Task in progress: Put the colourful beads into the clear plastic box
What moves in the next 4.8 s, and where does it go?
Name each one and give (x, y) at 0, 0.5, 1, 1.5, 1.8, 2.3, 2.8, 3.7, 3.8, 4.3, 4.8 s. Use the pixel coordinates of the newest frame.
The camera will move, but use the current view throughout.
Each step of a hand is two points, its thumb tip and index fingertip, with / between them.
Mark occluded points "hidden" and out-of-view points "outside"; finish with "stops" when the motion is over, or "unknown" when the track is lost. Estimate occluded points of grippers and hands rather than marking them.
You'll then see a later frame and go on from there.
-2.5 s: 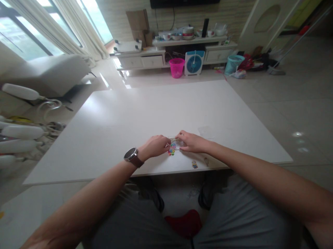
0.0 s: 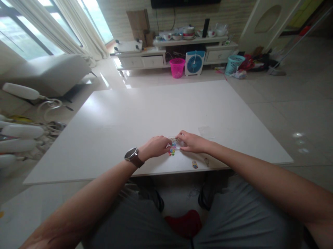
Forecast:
left hand: (169, 147)/(171, 147) (169, 146)/(170, 146) (171, 144)/(170, 145) (170, 145)/(170, 146) (170, 145)/(172, 146) (163, 140)/(164, 141) (163, 143)/(165, 144) (166, 142)/(169, 142) (169, 143)/(172, 144) (172, 146)/(172, 146) (168, 148)/(170, 147)

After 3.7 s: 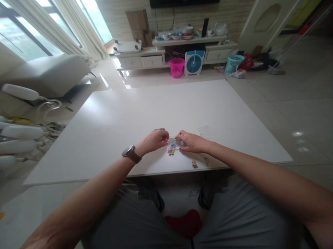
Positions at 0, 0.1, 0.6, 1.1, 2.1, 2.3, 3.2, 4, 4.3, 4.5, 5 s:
left hand: (165, 141)/(169, 142) (169, 143)/(172, 143) (172, 145)/(172, 146) (168, 148)/(170, 147) (170, 149)/(170, 146) (169, 148)/(170, 146) (170, 148)/(169, 147) (169, 147)/(169, 147) (170, 148)/(169, 147) (170, 148)/(169, 147) (162, 141)/(165, 142)

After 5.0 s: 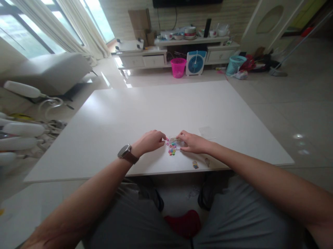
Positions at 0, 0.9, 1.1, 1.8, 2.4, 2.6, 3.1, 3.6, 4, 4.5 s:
pink bead: (168, 140) (167, 145) (167, 145) (167, 146) (166, 146) (166, 144) (175, 145) (182, 143) stops
left hand: (163, 141)/(166, 142) (165, 145)/(167, 145) (165, 146)/(166, 146) (164, 148)/(167, 148) (165, 147)/(167, 148) (165, 145)/(168, 145) (176, 148)/(176, 148) (168, 141)/(171, 140) (168, 145)/(172, 146) (169, 146)/(173, 148)
right hand: (181, 149)/(176, 141) (181, 149)/(176, 141) (181, 149)/(176, 141) (181, 149)/(176, 141) (182, 147)/(176, 138) (181, 145)/(176, 139) (178, 147)/(176, 148) (184, 143)/(184, 144) (182, 145)/(181, 146) (182, 145)/(181, 145)

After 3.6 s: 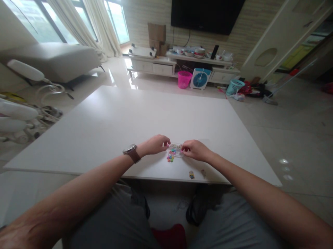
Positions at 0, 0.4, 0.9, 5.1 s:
left hand: (168, 147)/(170, 147) (167, 152)/(171, 153) (168, 152)/(171, 155) (161, 146)/(163, 147)

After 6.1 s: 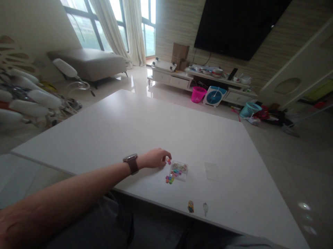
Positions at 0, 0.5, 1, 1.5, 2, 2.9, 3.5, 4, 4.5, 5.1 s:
pink bead: (169, 161) (168, 162) (176, 169) (184, 173) (184, 173) stops
magenta bead: (170, 163) (170, 163) (170, 163) (170, 163) (170, 163) (170, 163) (170, 163) (170, 163) (168, 165) (168, 171)
left hand: (165, 163)/(170, 162) (165, 163)/(167, 164) (175, 170)/(177, 171) (184, 175)/(184, 177) (183, 176)/(184, 176) (177, 175)/(178, 174) (161, 172)/(160, 176) (165, 165)/(170, 164) (164, 168)/(166, 169) (167, 170)/(168, 171)

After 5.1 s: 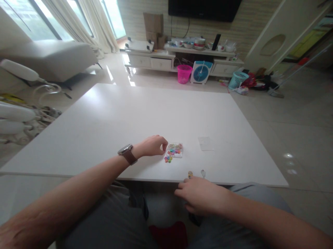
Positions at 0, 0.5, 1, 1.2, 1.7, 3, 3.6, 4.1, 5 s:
magenta bead: (165, 152) (167, 154) (168, 155) (168, 155) (169, 154) (175, 152) stops
left hand: (163, 151)/(164, 152) (167, 155)/(168, 156) (166, 155)/(170, 158) (166, 155)/(170, 157) (167, 157)/(170, 159) (178, 153)/(178, 154) (175, 149)/(175, 151) (165, 158)/(166, 160) (165, 160)/(166, 161)

